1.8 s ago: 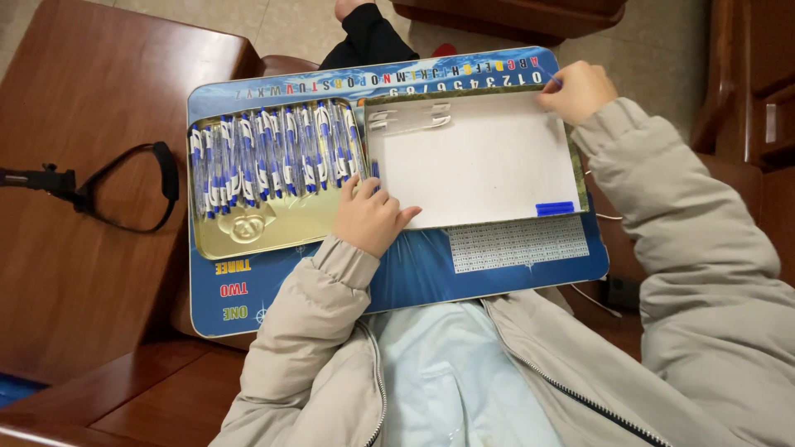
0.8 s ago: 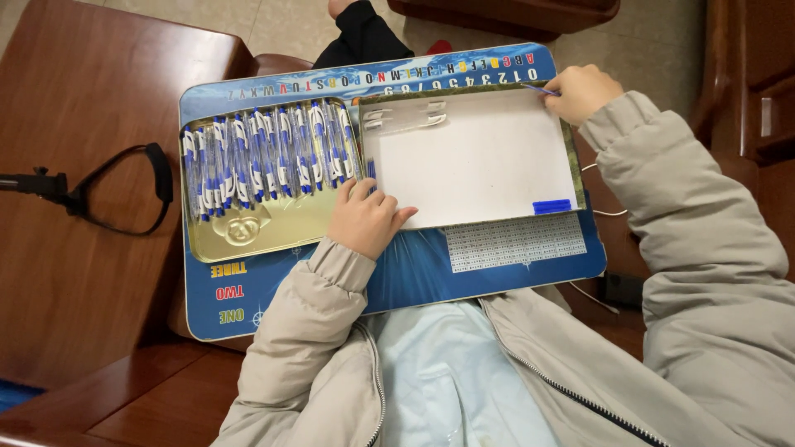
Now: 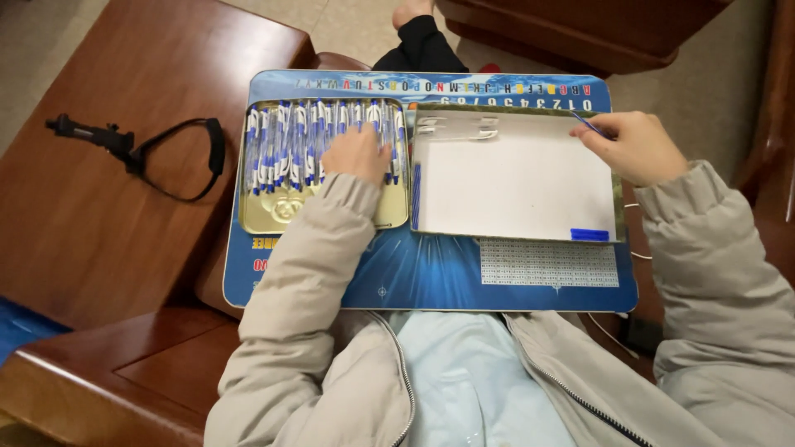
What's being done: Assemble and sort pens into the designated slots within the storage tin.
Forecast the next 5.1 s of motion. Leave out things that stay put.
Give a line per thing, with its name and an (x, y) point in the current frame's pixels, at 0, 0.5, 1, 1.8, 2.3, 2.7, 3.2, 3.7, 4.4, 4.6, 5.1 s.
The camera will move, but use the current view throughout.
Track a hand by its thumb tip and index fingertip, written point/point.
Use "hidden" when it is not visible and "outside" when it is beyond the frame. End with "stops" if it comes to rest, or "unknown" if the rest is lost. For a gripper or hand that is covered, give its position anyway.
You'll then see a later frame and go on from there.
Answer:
thin blue ink refill rod: (591, 127) (591, 130) (565, 134) (492, 184) (487, 185) (507, 174) (527, 160) (536, 180) (595, 192) (596, 201) (595, 206)
clear pen barrel with white clip: (385, 143) (389, 134) (429, 142) (443, 145) (445, 166) (454, 175) (459, 185) (471, 208) (471, 219) stops
blue pen push button: hidden hidden hidden (449, 122) (419, 128) (448, 151) (454, 152) (485, 180) (581, 208) (582, 219) (590, 227)
left hand: (389, 144)/(370, 147) (382, 147)/(371, 147) (438, 151)/(431, 142) (435, 151)/(442, 143) (448, 159)/(437, 144) (463, 174)/(450, 152) (473, 187)/(462, 164) (485, 211)/(475, 191) (483, 213)/(488, 207) stops
right hand: (578, 130)/(577, 145) (580, 132)/(570, 141) (565, 124)/(546, 126) (483, 180)/(465, 169) (477, 181)/(462, 169) (491, 165)/(470, 168) (529, 145)/(495, 158) (490, 178)/(486, 170) (583, 211)/(581, 210) (584, 221)/(581, 218) (585, 230)/(584, 227)

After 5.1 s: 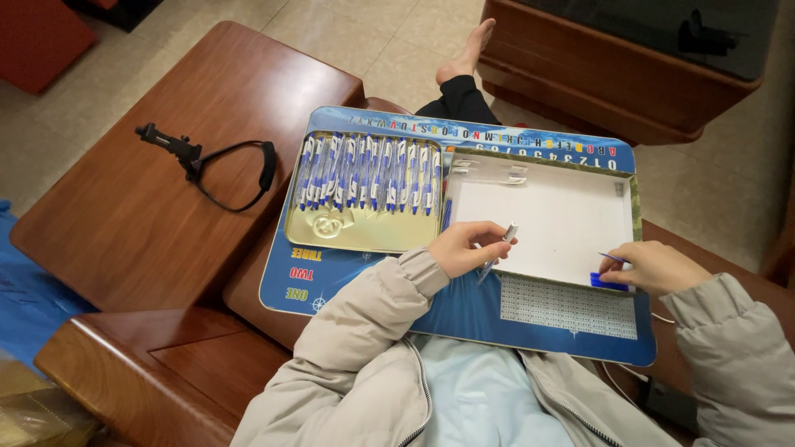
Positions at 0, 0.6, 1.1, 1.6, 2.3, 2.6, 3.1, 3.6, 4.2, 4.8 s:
thin blue ink refill rod: (614, 258) (588, 251) (602, 228) (666, 169) (558, 168) (510, 165) (508, 159) (588, 144) (513, 210) (540, 205)
clear pen barrel with white clip: (498, 252) (507, 246) (548, 220) (641, 147) (509, 169) (485, 181) (482, 181) (490, 206) (488, 208) (513, 200)
blue ink refill: hidden hidden (534, 219) (528, 202) (455, 195) (458, 183) (473, 179) (489, 205) (470, 218) (465, 222)
left hand: (508, 245)/(515, 244) (499, 230)/(502, 204) (494, 227)/(503, 219) (497, 234)/(508, 232) (452, 199)/(468, 199) (450, 198)/(465, 199) (461, 203)/(470, 204) (473, 231)/(464, 240) (476, 254)/(458, 260) (481, 258)/(462, 254)
right hand: (603, 280)/(602, 277) (568, 257)/(556, 248) (554, 230)/(551, 212) (612, 150)/(609, 146) (537, 179)/(541, 172) (497, 181)/(502, 177) (492, 169)/(492, 159) (540, 149)/(537, 144) (509, 213)/(513, 210) (532, 211)/(533, 207)

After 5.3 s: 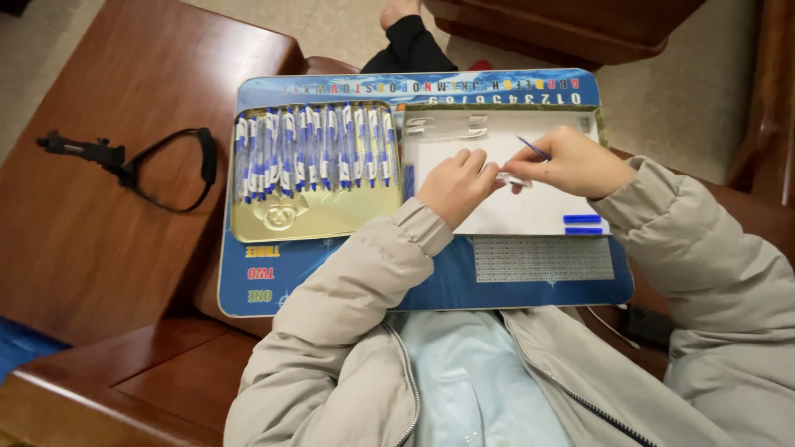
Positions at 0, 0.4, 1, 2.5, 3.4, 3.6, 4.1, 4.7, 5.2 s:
thin blue ink refill rod: (534, 149) (617, 102) hidden (435, 223) (451, 215) (473, 210) (479, 217) (494, 196) (496, 177)
clear pen barrel with white clip: (497, 178) (452, 149) (458, 174) (445, 145) stops
second clear pen barrel with white clip: hidden hidden hidden (362, 153) (362, 153) (362, 153) (355, 153) (398, 153) (461, 180)
left hand: (500, 179)/(485, 174) (466, 161)/(455, 147) (447, 173)/(435, 168) (369, 139)/(361, 141) (363, 170)/(362, 171) (359, 165)/(356, 164) (360, 166)/(345, 167) (401, 159)/(397, 152) (460, 187)/(461, 172)
right hand: (511, 173)/(505, 175) (599, 117)/(595, 120) (583, 136)/(619, 100) (447, 218)/(424, 204) (441, 213)/(423, 193) (453, 207)/(437, 190) (454, 212)/(438, 201) (465, 184)/(461, 156) (479, 168)/(465, 153)

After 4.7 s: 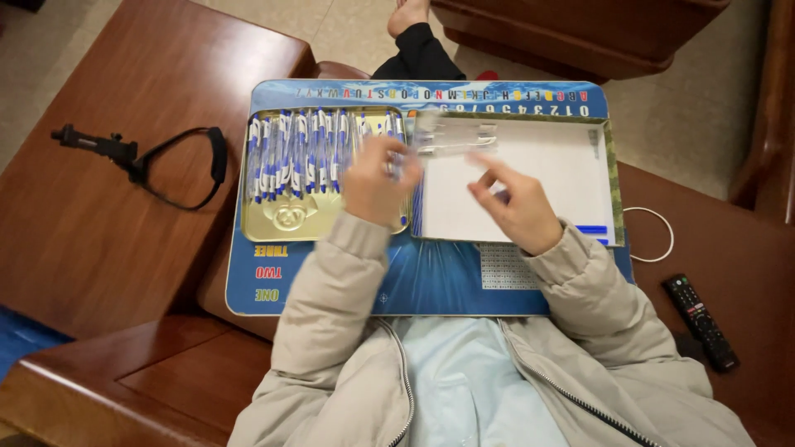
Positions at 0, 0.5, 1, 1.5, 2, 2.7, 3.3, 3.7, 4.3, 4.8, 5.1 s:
thin blue ink refill rod: (502, 196) (504, 177) (487, 183) (486, 193) (501, 170) (527, 167) (619, 162) (580, 197) (582, 196) (541, 199) (525, 179)
second clear pen barrel with white clip: (407, 151) (469, 180) (434, 176) (444, 175) (459, 192) (466, 206) (462, 225) (458, 224) (457, 215) (495, 188) (495, 166)
second blue pen push button: hidden (489, 165) (418, 147) (407, 152) (436, 188) (478, 183) (595, 164) (574, 225) stops
left hand: (410, 158)/(407, 151) (468, 186)/(470, 173) (446, 166)/(442, 153) (441, 164)/(436, 152) (471, 195)/(460, 177) (481, 210)/(472, 191) (474, 204)/(481, 205) (472, 204)/(480, 204) (459, 188)/(468, 179) (452, 179)/(453, 172) (468, 197)/(474, 189)
right hand: (474, 184)/(470, 156) (488, 168)/(475, 153) (478, 176)/(465, 173) (468, 181)/(456, 180) (492, 163)/(466, 182) (491, 169)/(482, 166) (592, 174)/(589, 163) (570, 219)/(570, 214) (566, 201)/(579, 211) (518, 208)/(505, 188) (492, 176)/(489, 161)

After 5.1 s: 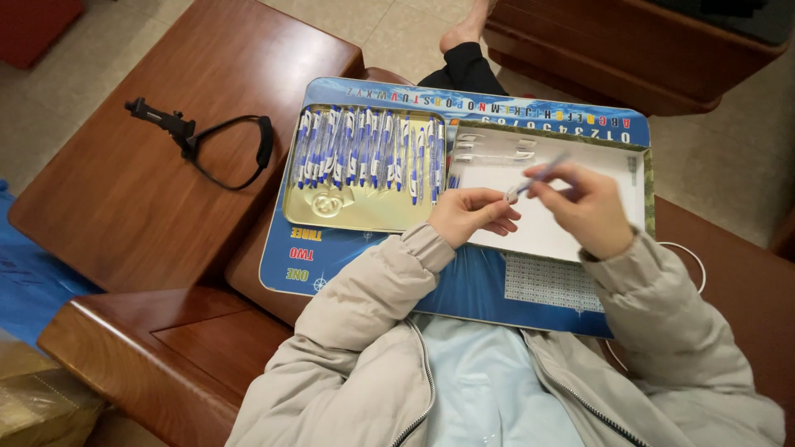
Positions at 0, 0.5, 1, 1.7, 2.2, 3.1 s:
thin blue ink refill rod: (566, 192) (715, 104) (550, 134) (559, 124) (639, 91) (690, 132)
second clear pen barrel with white clip: (538, 178) (675, 80) (502, 137) (499, 148) stops
second blue ink refill: (532, 183) (546, 187) (553, 212) (518, 165) (502, 174) (471, 195)
left hand: (507, 205)/(513, 199) (515, 222)/(521, 218) (518, 238)/(524, 237) (500, 200)/(505, 202) (479, 208)/(472, 214) (483, 221)/(471, 220)
right hand: (534, 186)/(532, 172) (655, 96)/(651, 84) (532, 148)/(535, 137) (542, 117)/(531, 121) (587, 99)/(579, 101) (662, 142)/(661, 152)

